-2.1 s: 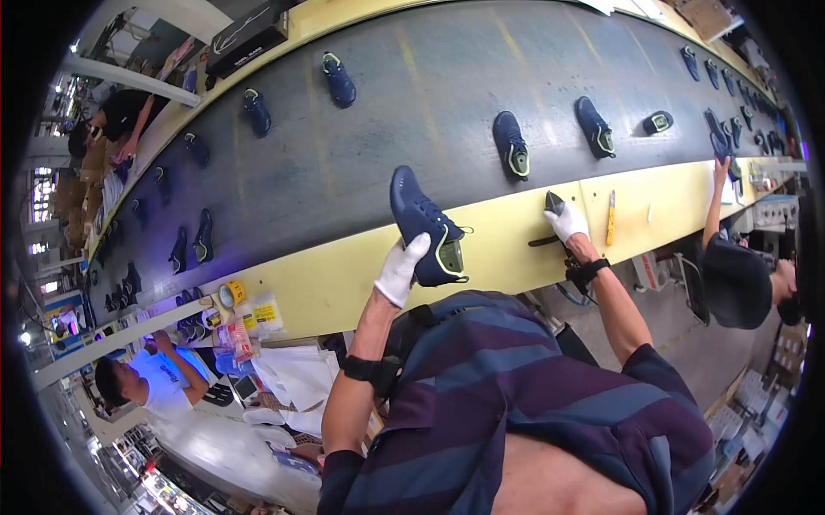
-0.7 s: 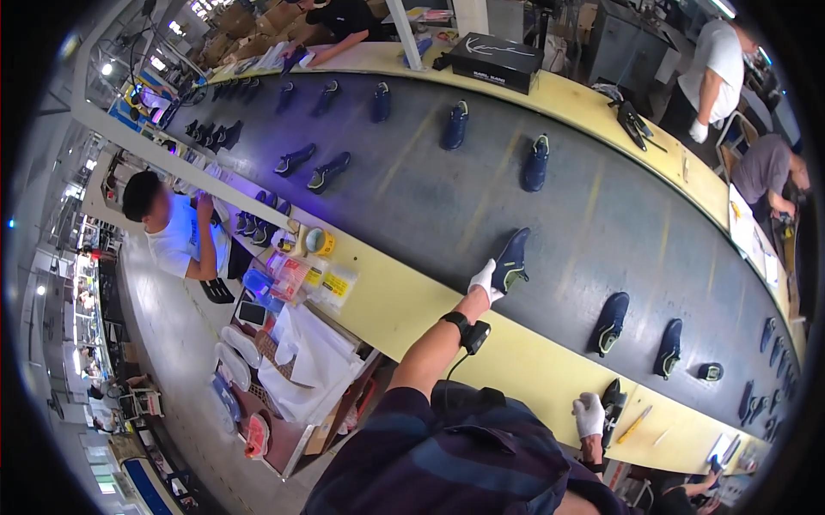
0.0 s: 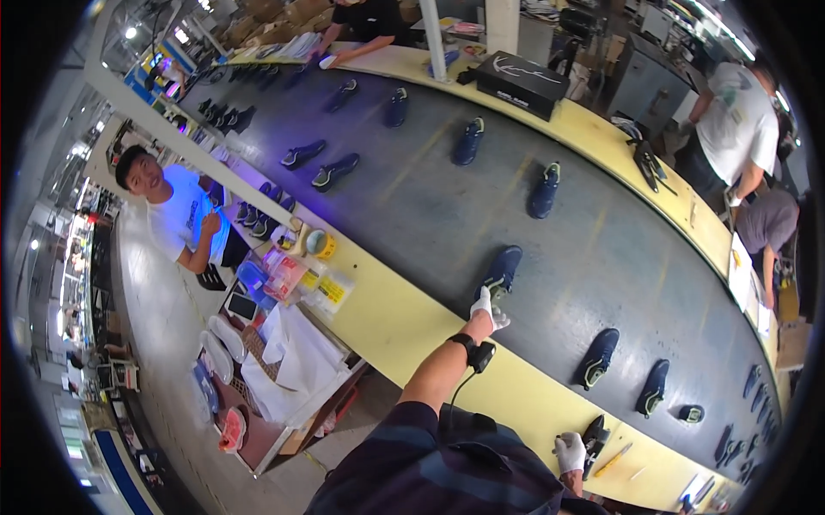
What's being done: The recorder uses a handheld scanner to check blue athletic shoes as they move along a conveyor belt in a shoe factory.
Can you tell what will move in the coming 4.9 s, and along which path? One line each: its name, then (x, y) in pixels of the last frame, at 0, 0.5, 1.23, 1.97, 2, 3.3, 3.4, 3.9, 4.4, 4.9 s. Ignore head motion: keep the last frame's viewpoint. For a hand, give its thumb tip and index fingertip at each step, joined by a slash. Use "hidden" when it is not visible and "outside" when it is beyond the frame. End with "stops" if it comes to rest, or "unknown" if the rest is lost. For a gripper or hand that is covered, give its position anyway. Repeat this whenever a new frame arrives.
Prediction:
navy sneaker with green lining: (501, 273) (465, 262) stops
left hand: (485, 286)/(497, 303) (468, 307)/(471, 325) (459, 379)/(446, 365) (458, 377)/(444, 367) (458, 377)/(445, 367) (470, 369)/(461, 346) (455, 372)/(452, 351) (446, 363)/(441, 350) (443, 345)/(440, 333) (437, 357)/(433, 348)
right hand: (558, 441)/(563, 438) (566, 416)/(569, 411) (528, 400)/(529, 400) (534, 406)/(532, 411) (534, 406)/(532, 411) (412, 367)/(401, 351) (425, 378)/(411, 369) (363, 374)/(351, 350) (338, 385)/(328, 358) (366, 387)/(357, 365)

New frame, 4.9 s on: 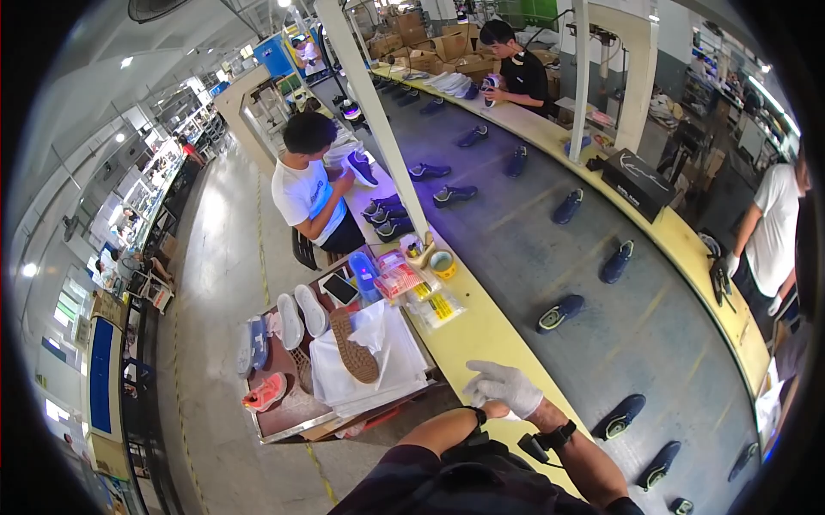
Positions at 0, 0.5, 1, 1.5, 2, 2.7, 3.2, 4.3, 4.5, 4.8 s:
navy sneaker with green lining: (620, 417) (620, 417) (620, 417) (620, 417) (670, 395) (648, 413) (596, 438) (592, 431) (596, 434) (624, 475)
left hand: (511, 393)/(508, 386) (516, 397)/(513, 392) (516, 417)/(509, 406) (507, 415)/(495, 405) (604, 428)/(597, 401) (585, 436)/(592, 412) (553, 443)/(560, 424) (564, 445)/(562, 430) (552, 442)/(552, 429) (570, 433)/(558, 450)
right hand: (480, 384)/(470, 368) (486, 390)/(476, 375) (564, 447)/(559, 442) (580, 469)/(574, 466) (594, 489)/(587, 488) (606, 457)/(614, 447) (557, 444)/(562, 441) (561, 439)/(569, 441) (553, 437)/(559, 433) (574, 443)/(576, 440)

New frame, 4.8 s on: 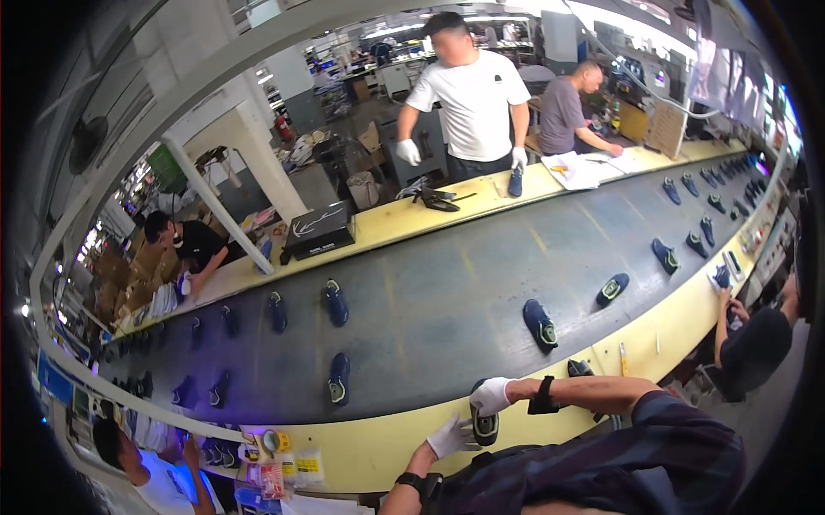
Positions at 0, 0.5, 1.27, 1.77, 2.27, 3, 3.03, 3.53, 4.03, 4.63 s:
navy sneaker with green lining: (485, 412) (481, 397) (447, 358) (480, 398) (507, 402) (501, 408) (498, 405) (507, 402) (501, 399) (497, 403)
black corded handheld tool: (583, 376) (583, 376) (583, 376) (583, 376) (583, 376) (577, 377) (575, 373) (576, 386) (525, 402) (523, 395)
left hand: (469, 413)/(486, 424) (463, 383)/(491, 396) (436, 371)/(459, 374) (464, 381)/(497, 401) (489, 399)/(496, 404) (505, 427)/(491, 427) (505, 425)/(490, 423) (505, 424)/(488, 414) (503, 421)/(487, 415) (499, 425)/(492, 421)
right hand: (481, 411)/(481, 407) (500, 393)/(499, 386) (532, 416)/(531, 416) (530, 398)/(529, 397) (511, 374)/(509, 375) (564, 361)/(569, 349) (569, 358)/(575, 347) (558, 382)/(565, 379) (499, 402)/(507, 404) (508, 400)/(511, 394)

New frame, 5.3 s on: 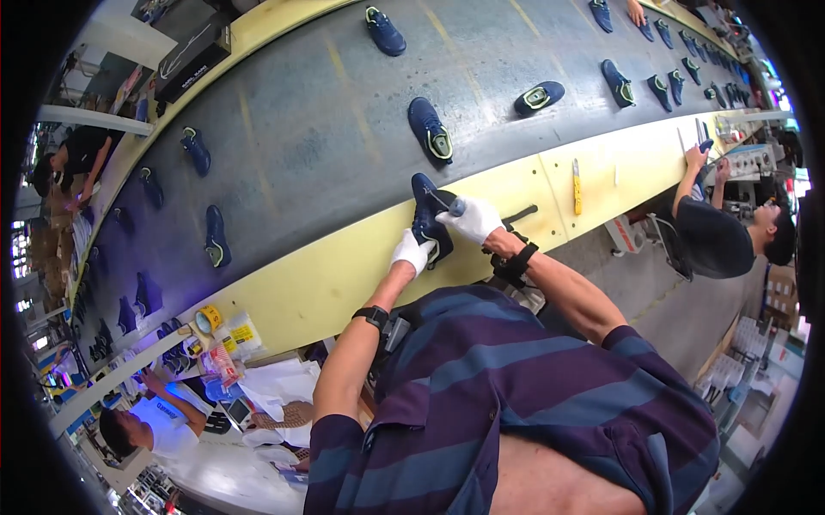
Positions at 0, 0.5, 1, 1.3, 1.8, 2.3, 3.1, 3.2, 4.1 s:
navy sneaker with green lining: (431, 219) (426, 219) (426, 220) (430, 219) (431, 218) (467, 198) (535, 191) (528, 190) (467, 216)
black corded handheld tool: (464, 214) (446, 221) (449, 226) (455, 225) (521, 194) (543, 208) stops
left hand: (428, 241)/(419, 233) (426, 243)/(412, 236) (420, 244)/(416, 241) (424, 244)/(420, 240) (438, 230)/(429, 224) (451, 214)/(436, 207) (479, 253)/(448, 200) (431, 228)/(440, 200) (416, 188)/(464, 208)
right hand: (437, 218)/(451, 217) (420, 222)/(434, 217) (423, 233)/(435, 228) (429, 230)/(440, 224) (498, 188)/(513, 182) (498, 198)/(494, 183) (496, 178)/(469, 169) (505, 164)/(467, 171) (479, 194)/(468, 183)

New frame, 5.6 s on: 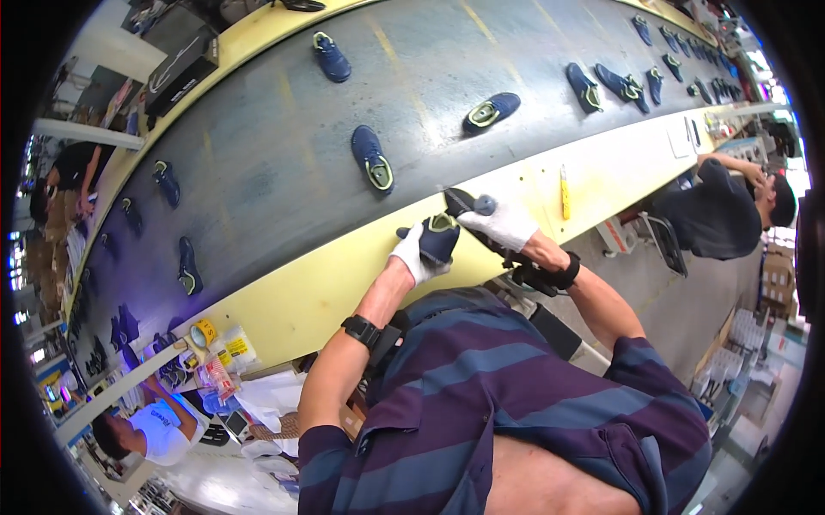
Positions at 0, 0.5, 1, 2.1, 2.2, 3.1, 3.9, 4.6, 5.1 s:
navy sneaker with green lining: (436, 241) (293, 220) (240, 205) stops
black corded handheld tool: (482, 219) (506, 211) (509, 211) (524, 214) stops
left hand: (416, 222)/(436, 230) (287, 223)/(315, 217) (261, 226)/(282, 223) (96, 94)/(133, 56) (93, 93)/(126, 59) (69, 114)/(87, 77) (240, 68)/(229, 58) (231, 71)/(222, 70) (211, 103)/(229, 90)
right hand: (460, 219)/(472, 217) (492, 209)/(505, 201) (495, 203)/(505, 196) (308, 371)/(274, 307) (299, 371)/(270, 309) (294, 390)/(279, 332) (287, 311)/(295, 271) (290, 315)/(295, 269) (300, 320)/(293, 263)

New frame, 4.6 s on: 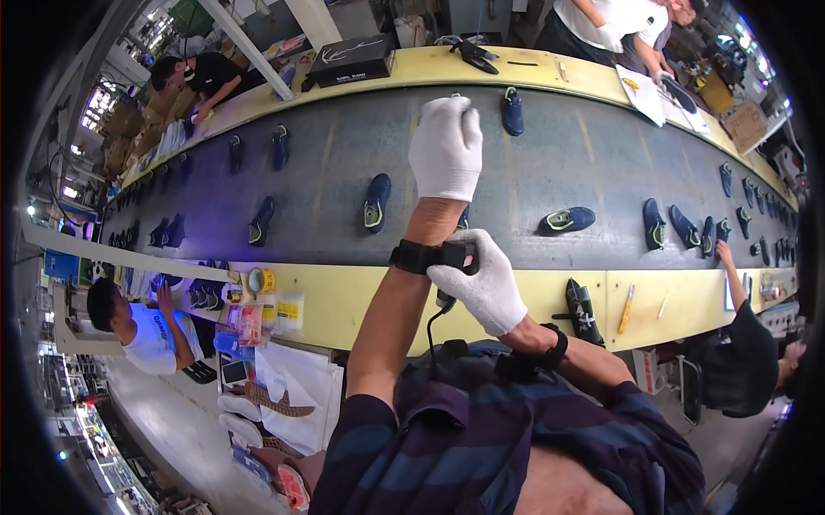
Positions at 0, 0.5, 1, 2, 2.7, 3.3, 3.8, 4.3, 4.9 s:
navy sneaker with green lining: (464, 216) (464, 216) (464, 216) (445, 224) (492, 302) (483, 303) (495, 285) stops
black corded handheld tool: (581, 310) (581, 310) (581, 310) (581, 310) (574, 309) (520, 308) (515, 304) (523, 303) (507, 306)
left hand: (473, 111)/(464, 106) (432, 116)/(442, 116) (453, 213)/(449, 210) (455, 231)/(442, 220) (473, 321)/(475, 288) (468, 322)/(468, 291) (484, 305)/(477, 304) (472, 302)/(472, 299) (476, 303)/(474, 295)
right hand: (434, 271)/(446, 249) (427, 284)/(439, 247) (479, 276)/(482, 262) (548, 292)/(553, 290) (572, 297)/(575, 298) (503, 292)/(506, 289) (495, 293)/(507, 292) (503, 298)/(516, 301) (489, 300)/(502, 301)

